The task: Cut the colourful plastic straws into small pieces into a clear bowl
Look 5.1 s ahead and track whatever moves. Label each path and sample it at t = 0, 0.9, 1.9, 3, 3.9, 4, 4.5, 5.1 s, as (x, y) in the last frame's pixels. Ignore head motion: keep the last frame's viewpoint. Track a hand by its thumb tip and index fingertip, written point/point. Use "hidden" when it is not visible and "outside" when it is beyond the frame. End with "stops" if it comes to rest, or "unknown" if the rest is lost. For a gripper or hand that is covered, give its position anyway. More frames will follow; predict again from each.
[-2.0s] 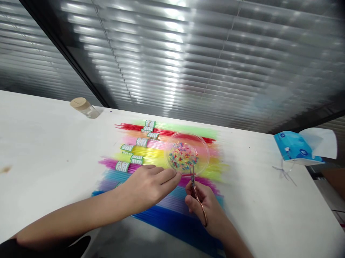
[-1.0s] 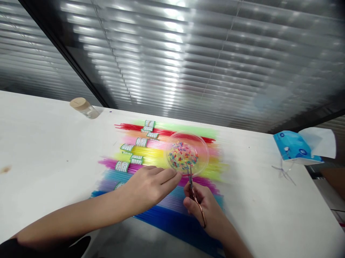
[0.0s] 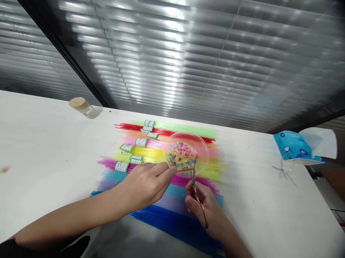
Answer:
left hand: (167, 174)/(175, 173) (168, 176)/(178, 174) (172, 180)/(179, 177) (170, 181)/(183, 174) (168, 176)/(178, 172) (168, 176)/(178, 171) (169, 180)/(181, 174) (167, 177)/(174, 176)

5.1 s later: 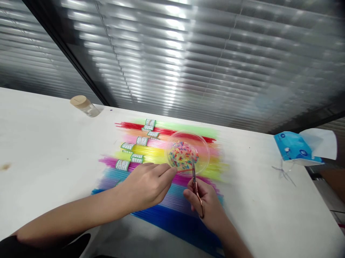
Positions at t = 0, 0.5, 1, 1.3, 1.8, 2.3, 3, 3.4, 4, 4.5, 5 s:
rose-gold scissors: (195, 183) (195, 186) (194, 186) (195, 184) (194, 187) (193, 187) (193, 186) (193, 188) (191, 189) (193, 185) (192, 188)
left hand: (169, 176)/(175, 174) (170, 177)/(179, 173) (172, 178)/(181, 174) (173, 178)/(181, 174) (173, 177)/(181, 172) (173, 181)/(181, 177) (171, 179)/(181, 175) (170, 177)/(181, 171) (173, 182)/(183, 177) (175, 179)/(179, 175) (171, 175)/(175, 177)
right hand: (181, 189)/(190, 196) (181, 193)/(188, 198) (181, 193)/(188, 199) (181, 191)/(189, 198) (180, 196)/(188, 199) (180, 197)/(188, 200) (180, 194)/(188, 200) (179, 199)/(188, 202) (178, 200)/(187, 203) (179, 194)/(188, 198) (179, 198)/(187, 201)

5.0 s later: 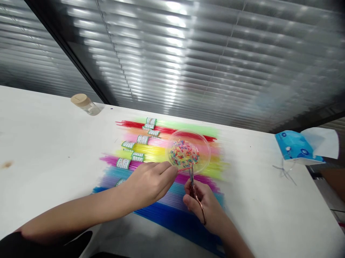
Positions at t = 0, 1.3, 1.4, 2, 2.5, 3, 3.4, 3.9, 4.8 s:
left hand: (172, 173)/(176, 175) (172, 173)/(176, 176) (173, 173)/(176, 176) (173, 179)/(178, 179) (172, 177)/(180, 177) (171, 174)/(178, 175) (173, 177)/(178, 179) (174, 178)/(179, 180) (174, 160)/(173, 160)
right hand: (180, 196)/(188, 199) (180, 195)/(189, 199) (177, 200)/(187, 201) (174, 203)/(187, 202) (176, 199)/(188, 201) (177, 196)/(188, 200) (176, 204)/(186, 204) (174, 202)/(187, 203) (185, 183)/(190, 193)

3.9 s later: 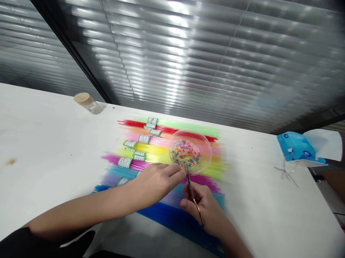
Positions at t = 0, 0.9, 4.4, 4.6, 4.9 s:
rose-gold scissors: (190, 188) (199, 182) outside outside outside
left hand: (176, 177)/(180, 180) (175, 160)/(174, 159) unknown
right hand: (176, 202)/(188, 203) (187, 183)/(191, 193) outside/(194, 242) outside/(186, 248) outside/(198, 243)

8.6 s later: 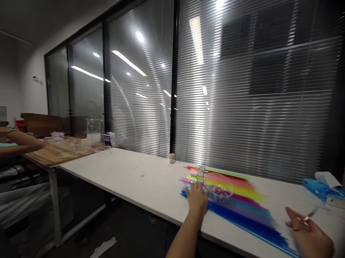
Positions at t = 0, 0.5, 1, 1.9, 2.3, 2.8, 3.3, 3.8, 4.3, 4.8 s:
rose-gold scissors: (306, 219) (297, 215) (296, 213) (276, 198) (279, 199) (275, 198) (273, 197) (270, 197) (277, 199) (277, 198)
clear plastic bowl with straw pieces: (219, 188) (219, 188) (219, 188) (219, 188) (219, 188) (219, 188) (226, 185) stops
left hand: (202, 191)/(203, 185) (201, 189)/(203, 186) (201, 187)/(203, 186) (203, 188)/(204, 188) (205, 189)/(205, 189) (206, 190)/(203, 176) (212, 190)/(210, 183) (207, 189)/(204, 185) (206, 189)/(203, 190) (205, 189)/(199, 177)
right hand: (283, 209)/(286, 214) (277, 205)/(282, 213) (280, 204)/(280, 213) (265, 199)/(269, 196) (269, 202)/(273, 198) (272, 202)/(275, 199) (271, 203)/(273, 200) (269, 202)/(271, 202) stops

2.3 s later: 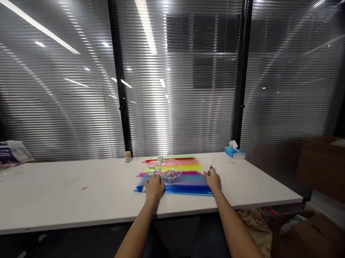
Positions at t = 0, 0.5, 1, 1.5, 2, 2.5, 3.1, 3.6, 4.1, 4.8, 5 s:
clear plastic bowl with straw pieces: (171, 171) (171, 171) (172, 169) (171, 171) (170, 170) (171, 171) (172, 169) (175, 171) (166, 165) (164, 165) (173, 171)
left hand: (159, 180)/(160, 180) (160, 180)/(157, 168) (166, 179)/(164, 173) (162, 179)/(159, 177) (161, 179)/(159, 181) (160, 179)/(154, 171) (163, 177)/(164, 171) (165, 179)/(167, 176) (162, 174)/(160, 170) (161, 174)/(159, 169) (164, 176)/(163, 171)

